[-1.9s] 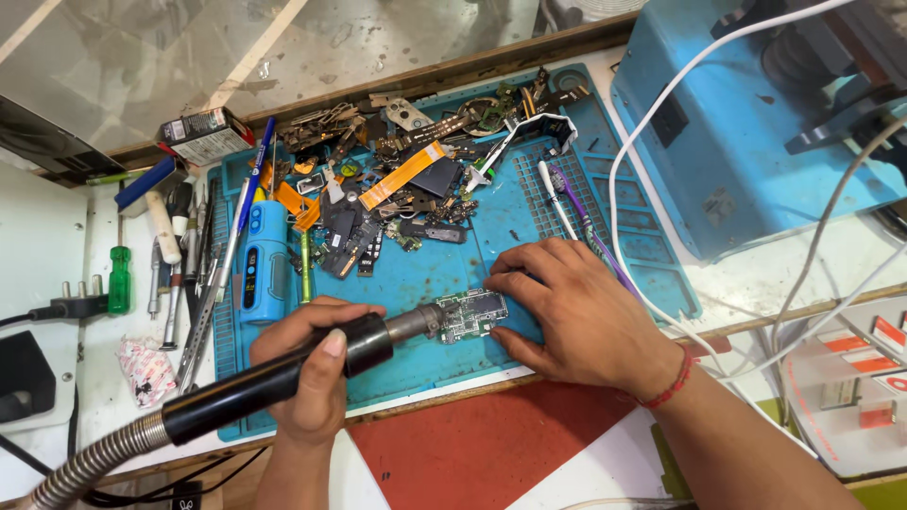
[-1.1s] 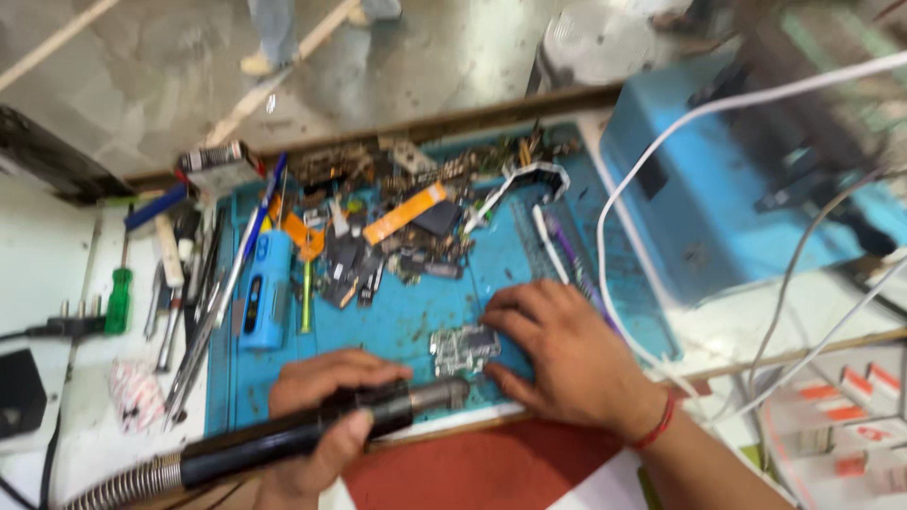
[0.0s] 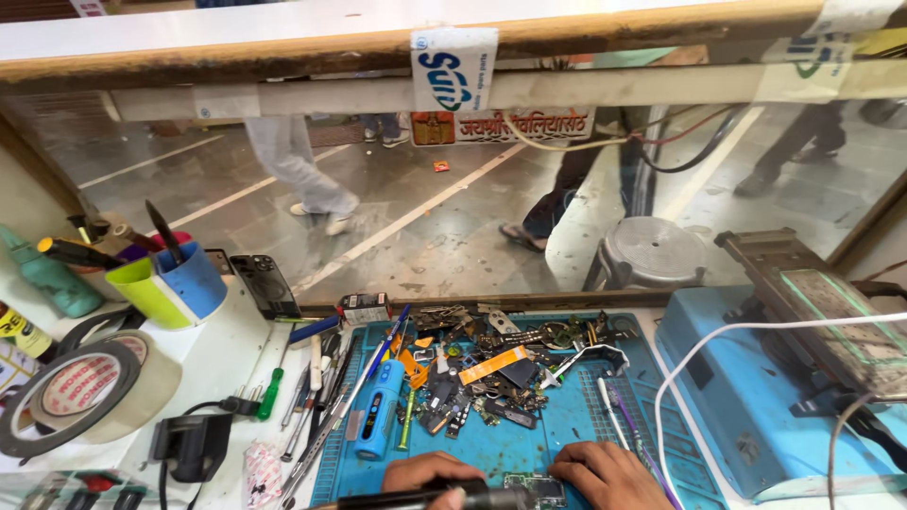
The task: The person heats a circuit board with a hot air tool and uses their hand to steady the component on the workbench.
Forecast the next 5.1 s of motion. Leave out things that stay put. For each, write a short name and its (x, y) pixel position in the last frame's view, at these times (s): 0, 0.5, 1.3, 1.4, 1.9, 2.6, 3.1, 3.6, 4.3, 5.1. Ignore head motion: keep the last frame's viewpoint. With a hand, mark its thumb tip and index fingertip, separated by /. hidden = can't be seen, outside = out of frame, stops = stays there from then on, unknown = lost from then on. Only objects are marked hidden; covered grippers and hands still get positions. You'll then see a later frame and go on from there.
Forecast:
black hot air gun: (408, 501) outside (411, 509) outside outside (430, 490) (432, 493) (424, 489) (399, 493) outside
small green circuit board: (534, 490) (544, 502) (541, 502) (539, 499) (538, 501) (550, 492) (558, 490) (551, 495) (537, 497) (536, 493)
left hand: (458, 489)/(467, 477) (466, 509)/(472, 487) (468, 504)/(477, 483) outside/(481, 487) outside/(483, 488) (471, 490)/(479, 474) (473, 492)/(483, 478) (473, 484)/(484, 473) (460, 486)/(472, 473) (467, 498)/(476, 477)
right hand: (578, 494)/(560, 470) outside/(566, 485) outside/(562, 481) outside/(562, 478) outside/(559, 479) (574, 509)/(567, 464) outside/(579, 464) outside/(573, 469) outside/(557, 473) outside/(557, 471)

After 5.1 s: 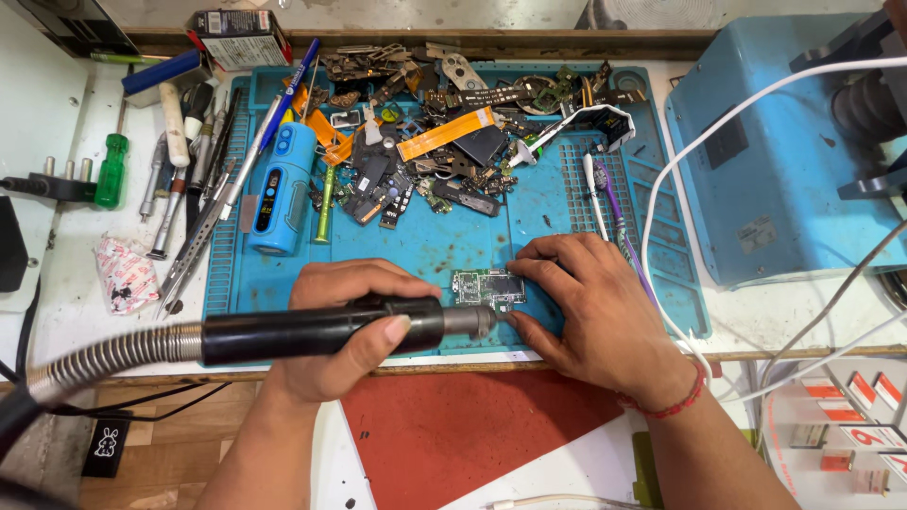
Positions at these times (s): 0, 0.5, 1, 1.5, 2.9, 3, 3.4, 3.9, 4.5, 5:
left hand: (397, 308)/(411, 278) (394, 304)/(408, 278) (398, 309)/(411, 285) (384, 314)/(400, 289) (392, 301)/(410, 279) (397, 301)/(412, 275) (400, 313)/(413, 287) (393, 301)/(404, 276) (406, 321)/(414, 278) (420, 335)/(425, 280)

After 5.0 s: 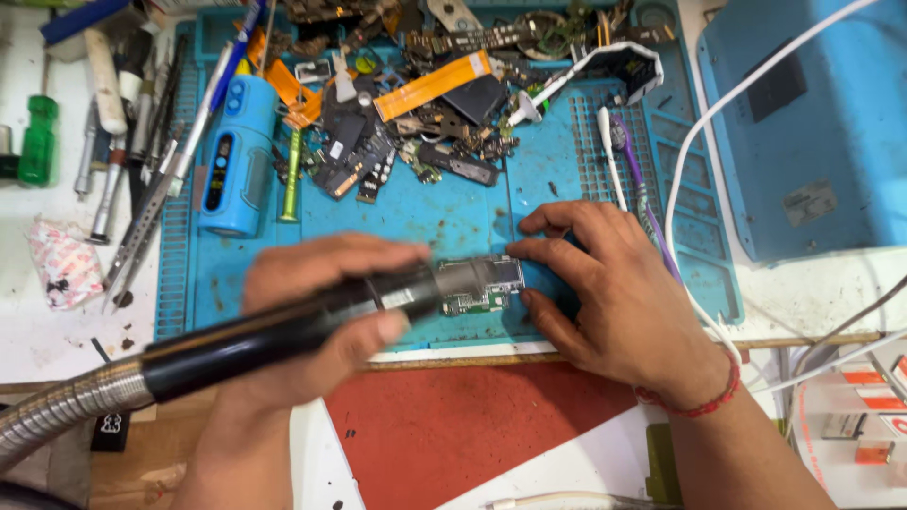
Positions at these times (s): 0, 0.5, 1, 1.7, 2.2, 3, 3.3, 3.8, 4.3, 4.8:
black hot air gun: (295, 330) (309, 350) (296, 338) (285, 334) (279, 323) (243, 339) (262, 335) (253, 333) (238, 320) (241, 318)
left hand: (407, 330)/(414, 263) (410, 341)/(423, 269) (401, 328)/(409, 266) (393, 318)/(402, 265) (393, 312)/(399, 254) (349, 298)/(369, 261) (367, 301)/(383, 266) (363, 305)/(378, 266) (356, 295)/(372, 256) (352, 283)/(367, 256)
right hand: (530, 296)/(516, 245) (531, 299)/(516, 247) (529, 295)/(514, 247) (527, 291)/(515, 245) (532, 289)/(517, 243) (509, 305)/(504, 243) stops

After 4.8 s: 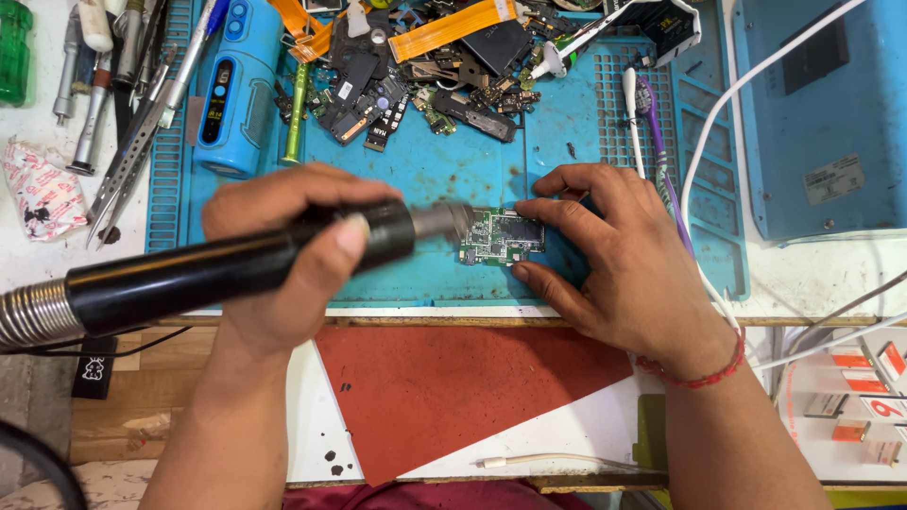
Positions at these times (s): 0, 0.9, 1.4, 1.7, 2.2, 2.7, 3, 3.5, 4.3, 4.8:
black hot air gun: (244, 266) (263, 299) (278, 293) (276, 283) (269, 285) (281, 298) (276, 303) (254, 311) (256, 299) (243, 288)
left hand: (366, 237)/(380, 211) (382, 274)/(400, 223) (391, 279)/(406, 227) (393, 283)/(409, 228) (394, 284)/(410, 223) (403, 292)/(419, 224) (392, 291)/(400, 224) (364, 298)/(385, 243) (358, 290)/(385, 241) (339, 268)/(368, 229)

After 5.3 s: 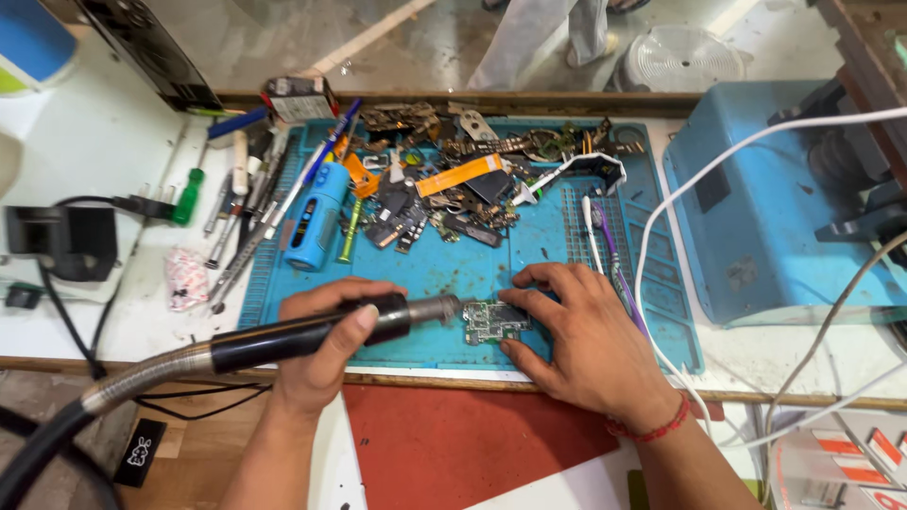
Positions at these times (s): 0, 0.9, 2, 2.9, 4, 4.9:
black hot air gun: (312, 336) (301, 354) hidden (309, 382) (295, 367) (295, 371)
left hand: (377, 323)/(395, 303) (365, 341)/(388, 314) unknown
right hand: (510, 346)/(509, 297) (503, 353)/(504, 302) (522, 359)/(510, 319) (505, 360)/(505, 307) (505, 360)/(507, 307) (503, 357)/(501, 301)

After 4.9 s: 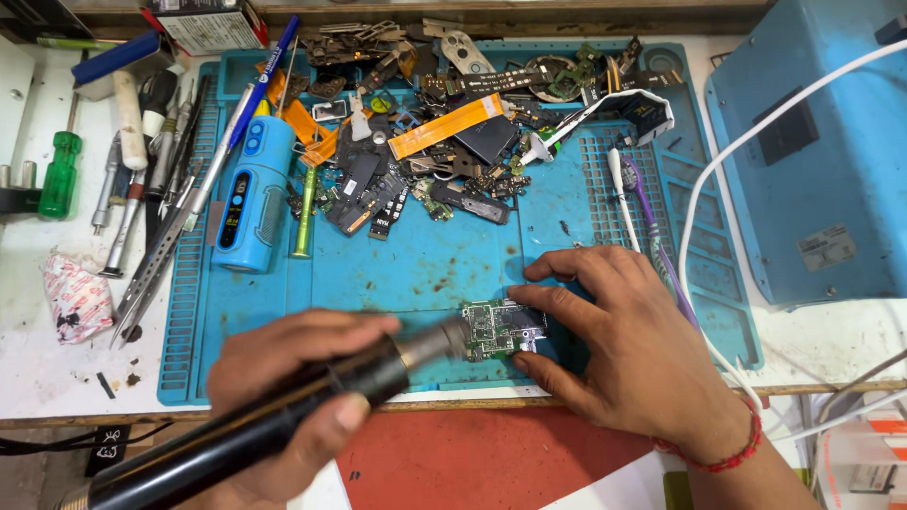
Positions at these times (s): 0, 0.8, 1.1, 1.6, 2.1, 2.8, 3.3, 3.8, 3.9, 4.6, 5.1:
black hot air gun: (258, 433) (274, 423) (282, 430) (271, 397) (295, 384) (296, 383) (269, 388) (262, 392) (260, 389) (306, 376) (282, 388)
left hand: (361, 408)/(377, 335) (374, 404)/(385, 336) (381, 399)/(391, 332) (351, 365)/(368, 326) (376, 364)/(388, 330) (371, 359)/(375, 326) (349, 359)/(358, 323) (342, 358)/(355, 323) (344, 356)/(357, 321) (375, 351)/(386, 321) (356, 354)/(373, 333)
right hand: (524, 362)/(518, 294) (522, 361)/(516, 292) (525, 355)/(518, 289) (523, 358)/(520, 294) (526, 362)/(525, 297) (535, 341)/(530, 291) (533, 342)/(528, 291) (531, 338)/(526, 291) (532, 339)/(526, 291) (537, 342)/(524, 295) (543, 345)/(535, 298)

